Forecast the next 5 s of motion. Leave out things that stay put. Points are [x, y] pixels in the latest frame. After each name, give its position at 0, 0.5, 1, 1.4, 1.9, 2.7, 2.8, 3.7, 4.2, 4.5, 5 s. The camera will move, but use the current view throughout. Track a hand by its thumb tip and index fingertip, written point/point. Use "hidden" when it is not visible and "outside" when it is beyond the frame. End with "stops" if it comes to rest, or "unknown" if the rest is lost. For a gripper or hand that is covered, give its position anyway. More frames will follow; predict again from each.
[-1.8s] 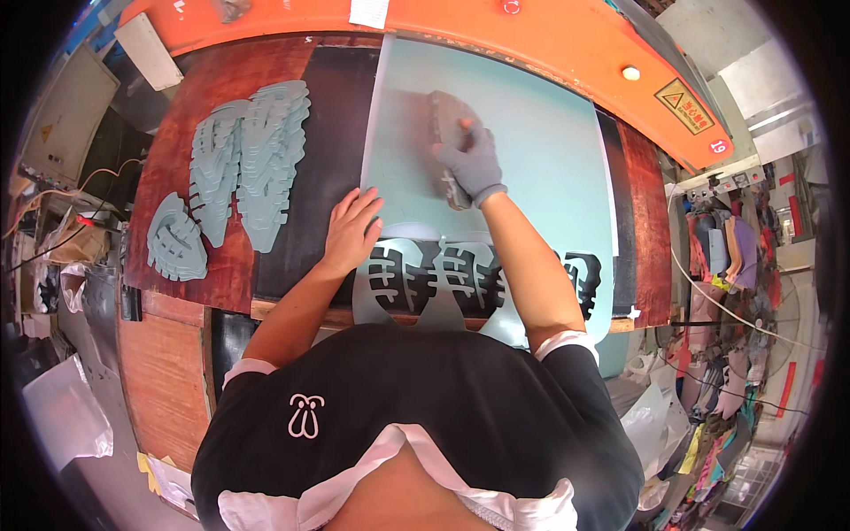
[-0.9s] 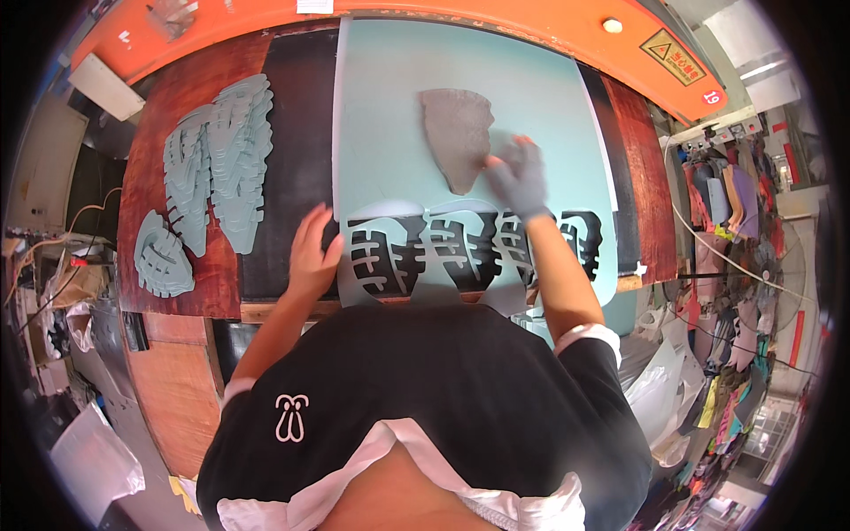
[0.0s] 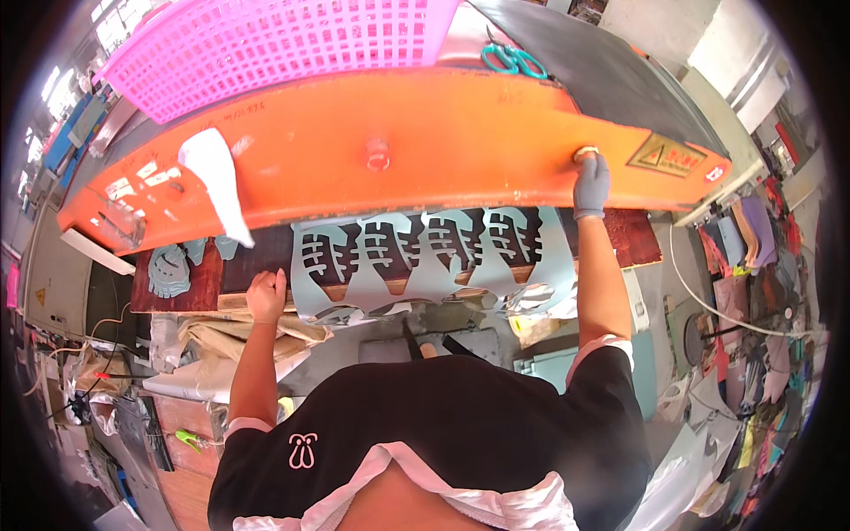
grey metal cutting die: [391, 160] [391, 160] [391, 160] [391, 160] [403, 337] [470, 368] [469, 372] [467, 406] stops
red wooden sliding press table with black mat: [396, 252] [409, 261] [395, 281] [373, 368] [369, 468] [369, 468] [369, 468] [369, 468] [421, 482] [424, 440] [440, 478]
left hand: [281, 272]/[275, 289] [267, 268]/[265, 283] [274, 281]/[269, 293] [284, 390]/[281, 403] [314, 458]/[308, 454] [378, 421]/[374, 404] unknown
right hand: [585, 170]/[580, 173] [558, 236]/[561, 240] [563, 252]/[565, 263] [587, 348]/[587, 351] [395, 382]/[422, 343] [445, 388]/[474, 352] [443, 388]/[473, 352] [545, 442]/[560, 432] [546, 441]/[554, 438] [611, 407]/[602, 400] [581, 403]/[583, 400]

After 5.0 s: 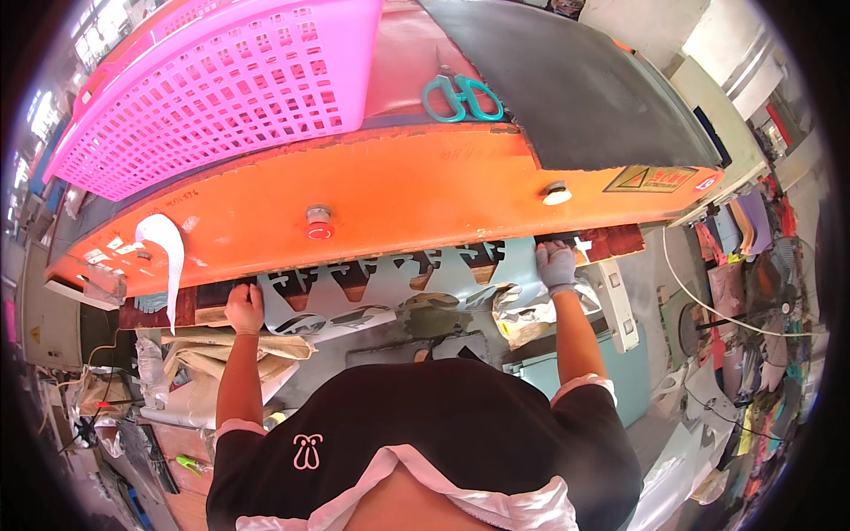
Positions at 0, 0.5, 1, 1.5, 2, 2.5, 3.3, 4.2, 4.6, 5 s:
grey metal cutting die: [405, 162] [405, 162] [405, 162] [439, 312] [456, 306] [501, 297] [497, 280] stops
red wooden sliding press table with black mat: [382, 272] [386, 279] [370, 361] [393, 421] [393, 421] [393, 421] [398, 419] [402, 415] [410, 431] [407, 416]
left hand: [252, 284]/[250, 296] [254, 280]/[251, 294] [273, 406]/[272, 418] [302, 468]/[292, 460] [407, 437]/[405, 416] [407, 436]/[404, 416] [294, 474]/[282, 463] [284, 471]/[285, 473] [281, 466]/[281, 469] [279, 465]/[277, 467]
right hand: [540, 246]/[542, 249] [543, 244]/[544, 253] [576, 353]/[575, 356] [413, 386]/[445, 348] [448, 388]/[469, 342] [480, 376]/[505, 339] [581, 430]/[589, 424] [586, 422]/[581, 411] [562, 405]/[565, 401] [560, 409]/[561, 404]

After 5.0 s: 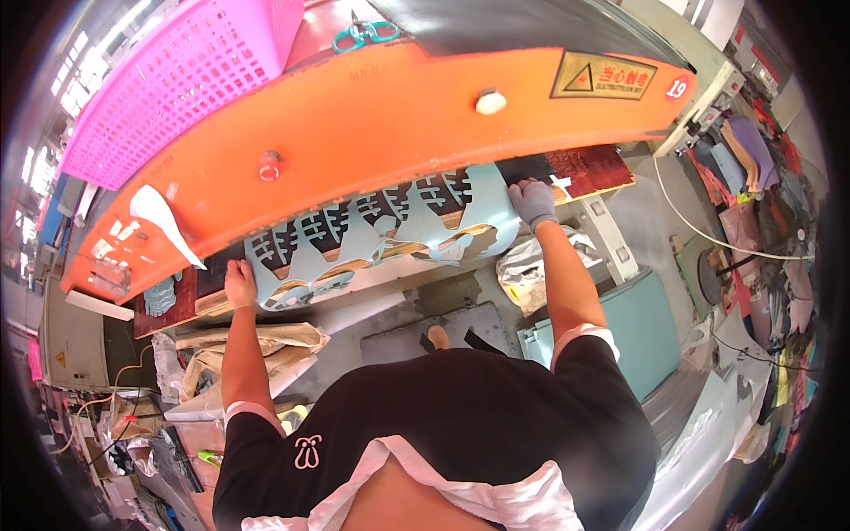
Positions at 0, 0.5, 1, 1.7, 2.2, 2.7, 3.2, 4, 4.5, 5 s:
grey metal cutting die: [473, 164] [473, 164] [494, 302] [617, 333] stops
large teal sheet with cutouts: [379, 232] [379, 232] [379, 232] [379, 232] [412, 330] [412, 358] [395, 339] [394, 346] [389, 365] [398, 347]
red wooden sliding press table with black mat: [372, 228] [381, 284] [375, 324] stops
bunch of teal cut shoe pieces: hidden hidden hidden hidden hidden hidden hidden [311, 255] [375, 370] [378, 379]
left hand: [243, 261]/[242, 270] [271, 374]/[271, 379] [310, 462]/[309, 463] [306, 460]/[301, 458] [285, 407]/[287, 408] [310, 456]/[295, 449] [289, 422]/[313, 409] [311, 423]/[320, 422] [329, 466]/[320, 455] [369, 422]/[391, 422]
right hand: [513, 187]/[519, 195] [568, 293]/[573, 296] [474, 309]/[509, 268] [600, 327]/[625, 300] [570, 353]/[573, 338] [579, 372]/[587, 356] [350, 427]/[329, 409] [323, 203]/[330, 209] [371, 388]/[367, 376] [383, 423]/[375, 403]

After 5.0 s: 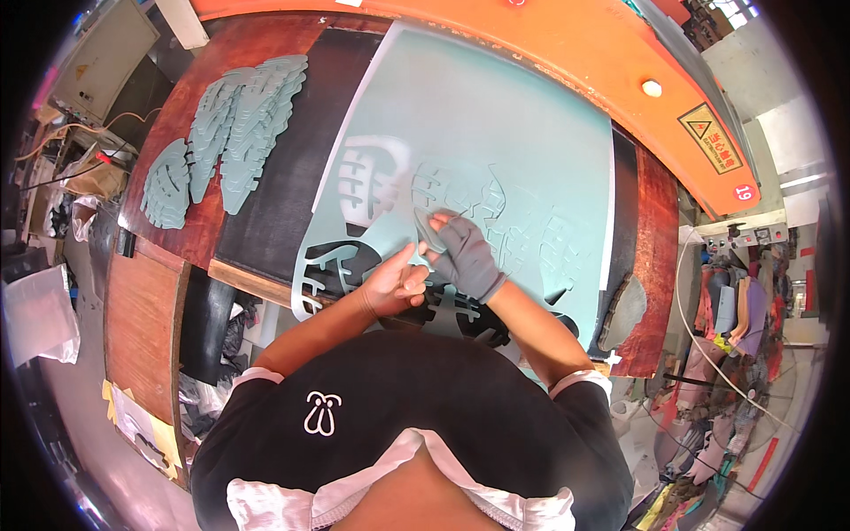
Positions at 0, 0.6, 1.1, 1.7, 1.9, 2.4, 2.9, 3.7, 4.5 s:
large teal sheet with cutouts: [465, 199] [469, 202] [469, 196] [463, 194] [462, 194] [471, 204] [473, 210] [487, 198] [484, 194]
bunch of teal cut shoe pieces: [458, 202] [577, 77] [514, 225] [517, 210] [560, 170] [592, 206] [564, 237] [566, 233] [683, 176]
left hand: [409, 244]/[433, 254] [408, 254]/[428, 260] [441, 241]/[467, 248] [451, 254]/[469, 259] [446, 260]/[464, 263] [439, 255]/[452, 260] [503, 288]/[506, 294] [543, 296]/[550, 294] [525, 266]/[536, 240]
right hand: [431, 247]/[435, 224] [607, 67]/[594, 71] [499, 282]/[503, 258] [552, 211]/[545, 213] [599, 153]/[593, 168] [600, 239]/[605, 228] [562, 269]/[564, 261] [581, 262]/[577, 248] [714, 175]/[698, 180]

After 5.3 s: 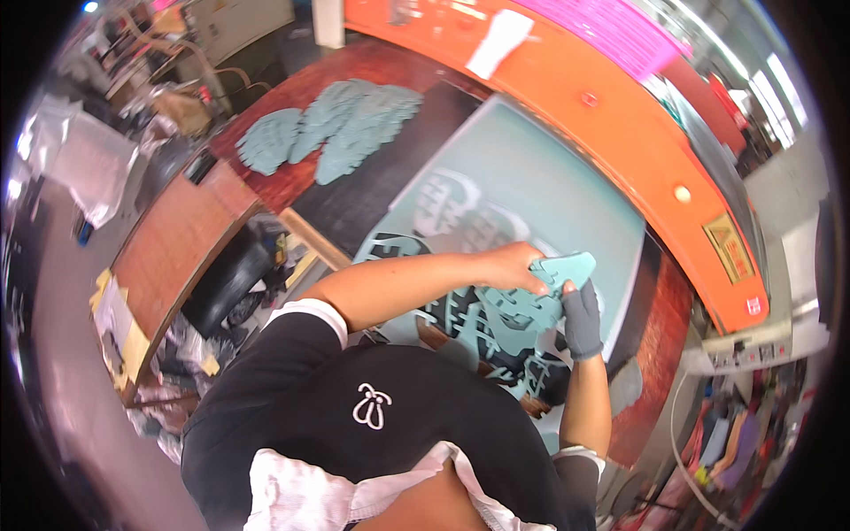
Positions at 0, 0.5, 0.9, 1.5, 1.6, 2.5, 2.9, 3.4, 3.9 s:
large teal sheet with cutouts: [511, 246] [478, 217] [476, 164] [499, 230] [504, 243] [493, 277] [497, 274] stops
bunch of teal cut shoe pieces: [531, 295] [405, 129] [277, 136] stops
left hand: [544, 294]/[546, 280] [396, 259]/[398, 238] [392, 252]/[393, 243] [384, 251]/[384, 235] [380, 237]/[382, 236] [333, 290]/[324, 293] [393, 237]/[395, 223] [429, 238]/[437, 212] [396, 236]/[400, 213]
right hand: [568, 284]/[566, 264] [428, 111]/[421, 104] [300, 106]/[300, 101] [523, 244]/[540, 235] [570, 311]/[588, 309] [564, 423]/[565, 428] [570, 334]/[588, 331] [581, 323]/[596, 316] [601, 383]/[626, 387]

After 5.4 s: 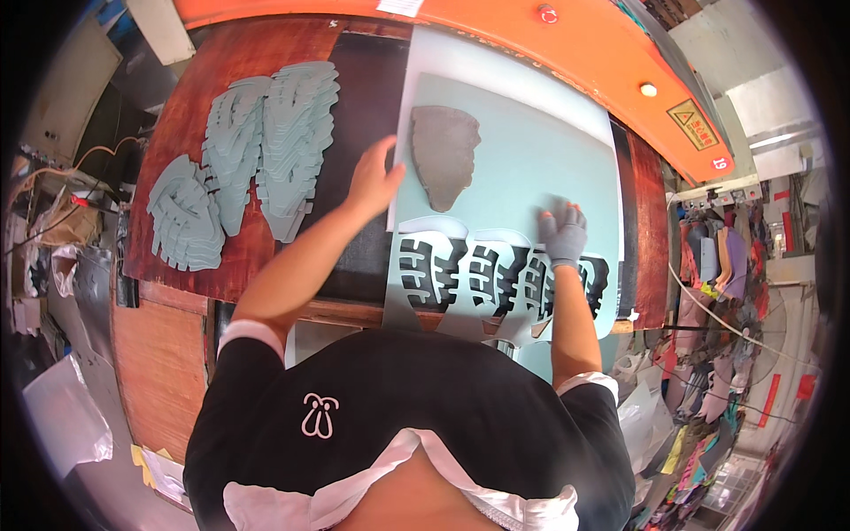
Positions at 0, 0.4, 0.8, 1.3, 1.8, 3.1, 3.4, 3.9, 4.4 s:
red wooden sliding press table with black mat: [412, 186] [412, 186] [412, 186] [412, 186] [412, 186] [432, 204] [427, 206] [421, 192] [404, 253]
left hand: [402, 167]/[392, 139] [414, 120]/[409, 102] [407, 106]/[411, 101] [412, 110]/[416, 105] [381, 156]/[378, 137] [333, 240]/[325, 257] [334, 235]/[325, 246] [342, 254]/[331, 263] [351, 399]/[346, 409]
right hand: [546, 214]/[567, 202] [564, 218]/[582, 208] [444, 227]/[465, 186] [446, 218]/[465, 185] [480, 246]/[507, 215] [639, 261]/[631, 255] [602, 248]/[601, 250] [604, 265]/[601, 267] [596, 365]/[592, 362]

